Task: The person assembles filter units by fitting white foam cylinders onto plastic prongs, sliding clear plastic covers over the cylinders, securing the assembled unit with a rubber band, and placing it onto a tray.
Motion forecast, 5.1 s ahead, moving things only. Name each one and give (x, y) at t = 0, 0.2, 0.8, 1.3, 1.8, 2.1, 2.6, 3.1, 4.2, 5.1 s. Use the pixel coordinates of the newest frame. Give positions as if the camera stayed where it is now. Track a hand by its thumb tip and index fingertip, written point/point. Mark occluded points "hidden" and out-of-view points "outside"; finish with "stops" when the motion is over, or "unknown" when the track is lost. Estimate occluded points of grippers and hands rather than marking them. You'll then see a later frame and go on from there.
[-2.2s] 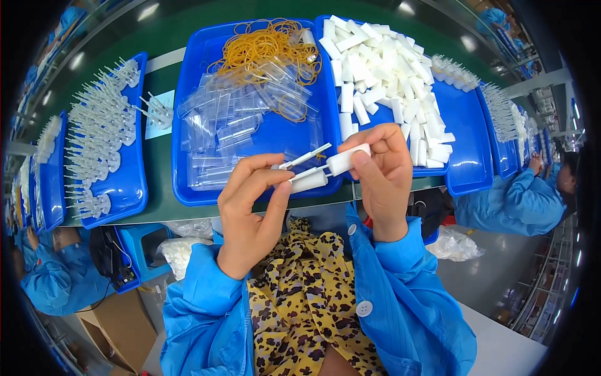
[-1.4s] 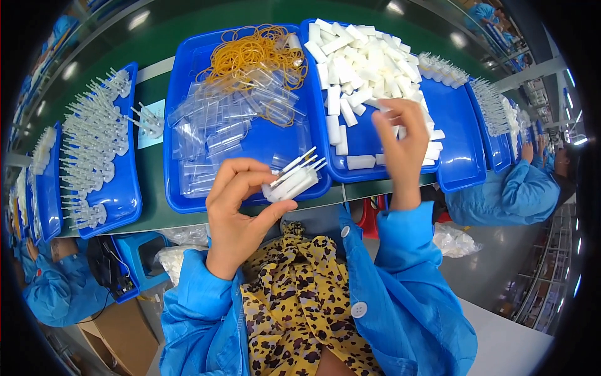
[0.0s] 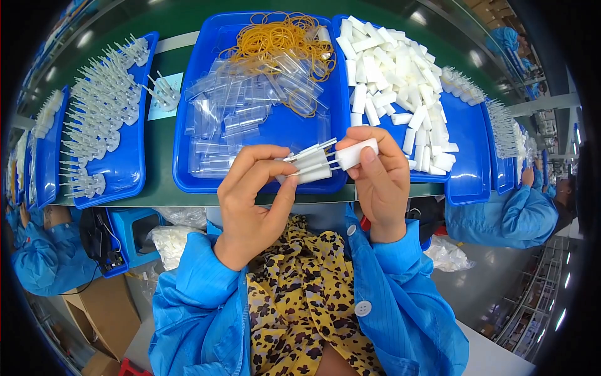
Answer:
white foam cylinder: (357, 154) (353, 155) (339, 154) (318, 163) hidden hidden hidden hidden hidden hidden
white foam cylinder: hidden hidden hidden hidden hidden (402, 120) (370, 150) (354, 158) (317, 179) hidden
white foam cylinder: hidden hidden hidden hidden hidden hidden hidden hidden (379, 104) (358, 146)
left hand: (287, 176)/(290, 168) (288, 177)/(291, 169) (292, 173)/(293, 164) (295, 174)/(294, 165) (305, 193)/(297, 165) (308, 189)/(303, 168) (296, 173)/(299, 167) (297, 177)/(299, 170) (307, 196)/(303, 164) (297, 170)/(299, 163)
right hand: (369, 145)/(352, 128) (362, 151)/(348, 129) (353, 151)/(357, 140) (338, 160)/(341, 153) (376, 140)/(375, 124) (403, 125)/(401, 110) (372, 149)/(371, 130) (363, 154)/(358, 141) (382, 116)/(380, 104) (372, 140)/(378, 132)

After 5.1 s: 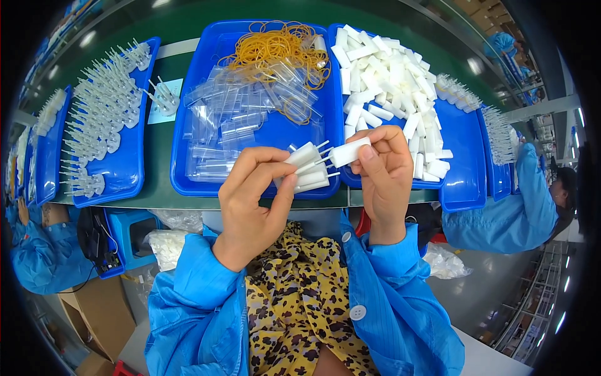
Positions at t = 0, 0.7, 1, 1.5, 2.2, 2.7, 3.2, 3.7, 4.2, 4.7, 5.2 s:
white plastic pronged holder: (304, 168) (310, 170) (314, 175) (340, 221) (263, 163) (227, 139) (253, 147) (261, 151) (270, 156) (268, 155) (274, 168)
white foam cylinder: (350, 152) (321, 167) (320, 178) hidden hidden hidden hidden hidden hidden hidden hidden
clear plastic cover: hidden hidden hidden hidden hidden (298, 79) (339, 109) (353, 130) (346, 134) (318, 173) (322, 155)
left hand: (290, 175)/(292, 168) (305, 186)/(303, 162) (312, 202)/(304, 166) (314, 244)/(319, 203) (277, 196)/(273, 140) (238, 160)/(212, 119) (263, 170)/(240, 137) unknown
right hand: (363, 146)/(370, 138) (336, 157)/(343, 151) (327, 172)/(335, 160) (296, 246)/(300, 203) (270, 215)/(268, 143) (304, 107)/(308, 85) (325, 124)/(341, 97) (338, 142)/(354, 115) (350, 153)/(359, 129) (321, 181)/(320, 162) (329, 158)/(325, 142)

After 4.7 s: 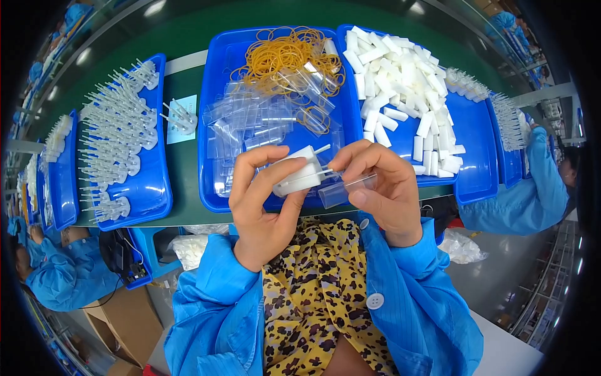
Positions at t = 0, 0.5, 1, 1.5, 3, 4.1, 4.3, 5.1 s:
white plastic pronged holder: (297, 172) (304, 183) (302, 181) (302, 173) (296, 178) (291, 179) (292, 180) (286, 175)
clear plastic cover: (347, 190) (349, 172) (356, 172) hidden (345, 171) (340, 172) (339, 174) (330, 170)
left hand: (304, 187)/(301, 163) (318, 199)/(312, 180) (312, 195)/(303, 174) (312, 187)/(302, 165) (308, 193)/(300, 173) (304, 191)/(296, 170) (302, 191)/(293, 170) (300, 188)/(301, 175)
right hand: (350, 197)/(349, 180) (356, 175)/(350, 159) (363, 170)/(358, 158) (325, 190)/(327, 173) (353, 168)/(346, 156) (346, 179)/(350, 153) (344, 179)/(348, 155) (339, 172)/(337, 149)

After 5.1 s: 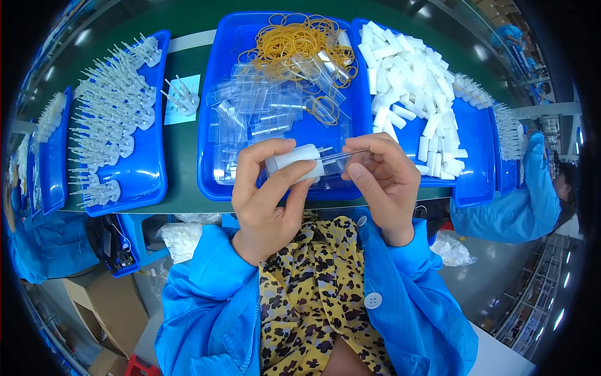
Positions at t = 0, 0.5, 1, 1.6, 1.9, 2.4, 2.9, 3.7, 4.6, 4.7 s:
white plastic pronged holder: (295, 164) (291, 162) (295, 166) (324, 165) (330, 165) (322, 159) (297, 142) (242, 132) (287, 156) (289, 159)
clear plastic cover: (342, 163) (331, 166) (336, 165) (348, 133) (348, 144) (328, 153) (310, 147) hidden hidden hidden
clear plastic cover: hidden hidden hidden hidden hidden hidden hidden (349, 153) (375, 140) (380, 137)
left hand: (307, 179)/(311, 165) (308, 175)/(305, 161) (311, 182)/(311, 169) (318, 192)/(327, 152) (314, 190)/(328, 157) (313, 184)/(315, 151) (284, 168)/(272, 123) (224, 159)/(221, 114) (288, 181)/(270, 169) (291, 182)/(275, 168)
right hand: (350, 166)/(350, 142) (343, 178)/(340, 167) (345, 174)/(345, 156) (309, 197)/(367, 107) (310, 191)/(361, 115) (302, 187)/(336, 129) (305, 196)/(354, 111) (339, 150)/(341, 134) (365, 154)/(377, 132) (367, 156)/(376, 135)

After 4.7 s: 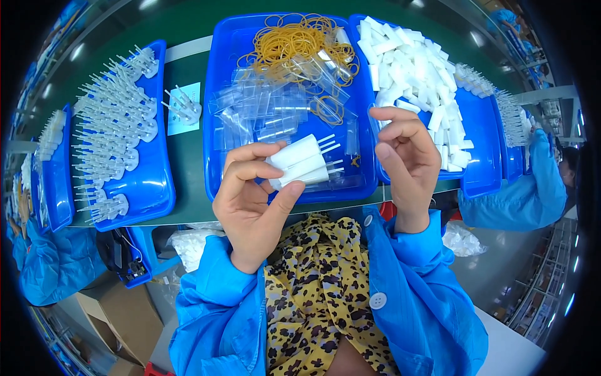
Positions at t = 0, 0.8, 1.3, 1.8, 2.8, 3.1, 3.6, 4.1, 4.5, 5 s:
white plastic pronged holder: (297, 164) (297, 161) (295, 165) (291, 165) (298, 170) (313, 161) (317, 162) (272, 146) (278, 158) (283, 164)
clear plastic cover: (387, 135) (347, 207) (355, 156) (340, 163) (336, 159) (338, 139) (324, 160) (283, 152) hidden hidden
clear plastic cover: hidden hidden hidden hidden hidden hidden hidden hidden (331, 107) (349, 128)
left hand: (301, 186)/(284, 174) (309, 179)/(302, 151) (308, 180)/(302, 157) (305, 180)/(300, 158) (310, 187)/(303, 162) (306, 186)/(307, 154) (326, 189)/(285, 161) (279, 173)/(255, 144) (265, 175)/(246, 149) (282, 188)/(256, 155)
right hand: (374, 155)/(383, 134) (361, 172)/(331, 141) (373, 145)/(366, 128) (355, 158)/(353, 143) (347, 153)/(348, 125) (306, 184)/(361, 107) (314, 185)/(342, 128) (353, 117)/(359, 96) (330, 125)/(337, 108) (345, 140)/(348, 117)

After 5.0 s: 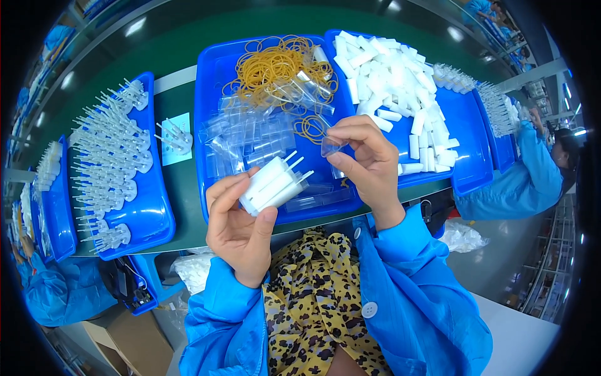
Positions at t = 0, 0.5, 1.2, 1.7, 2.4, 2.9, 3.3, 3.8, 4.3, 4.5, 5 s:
white plastic pronged holder: (272, 186) (277, 189) (283, 190) (286, 195) (282, 197) (283, 198) (285, 198) (297, 185) (303, 186) (302, 189) (291, 190)
clear plastic cover: (332, 145) (350, 153) (327, 218) (341, 179) (324, 190) (320, 189) (326, 184) (315, 150) (313, 168) (308, 186) (301, 186)
left hand: (274, 209)/(246, 180) (288, 214)/(258, 190) (296, 208)/(282, 188) (302, 214)/(285, 198) (300, 212)/(288, 194) (300, 210)/(289, 190) (303, 209)/(295, 194) (308, 205)/(296, 186) (317, 213)/(294, 193) (320, 217)/(289, 192) (312, 215)/(271, 186)
right hand: (329, 156)/(330, 135) (366, 155)/(353, 129) (339, 218)/(309, 182) (352, 184)/(354, 155) (337, 197)/(340, 166) (328, 198)/(333, 167) (330, 188)/(332, 161) (291, 215)/(330, 124) (296, 211)/(317, 141) (299, 212)/(319, 165) (291, 217)/(303, 161)

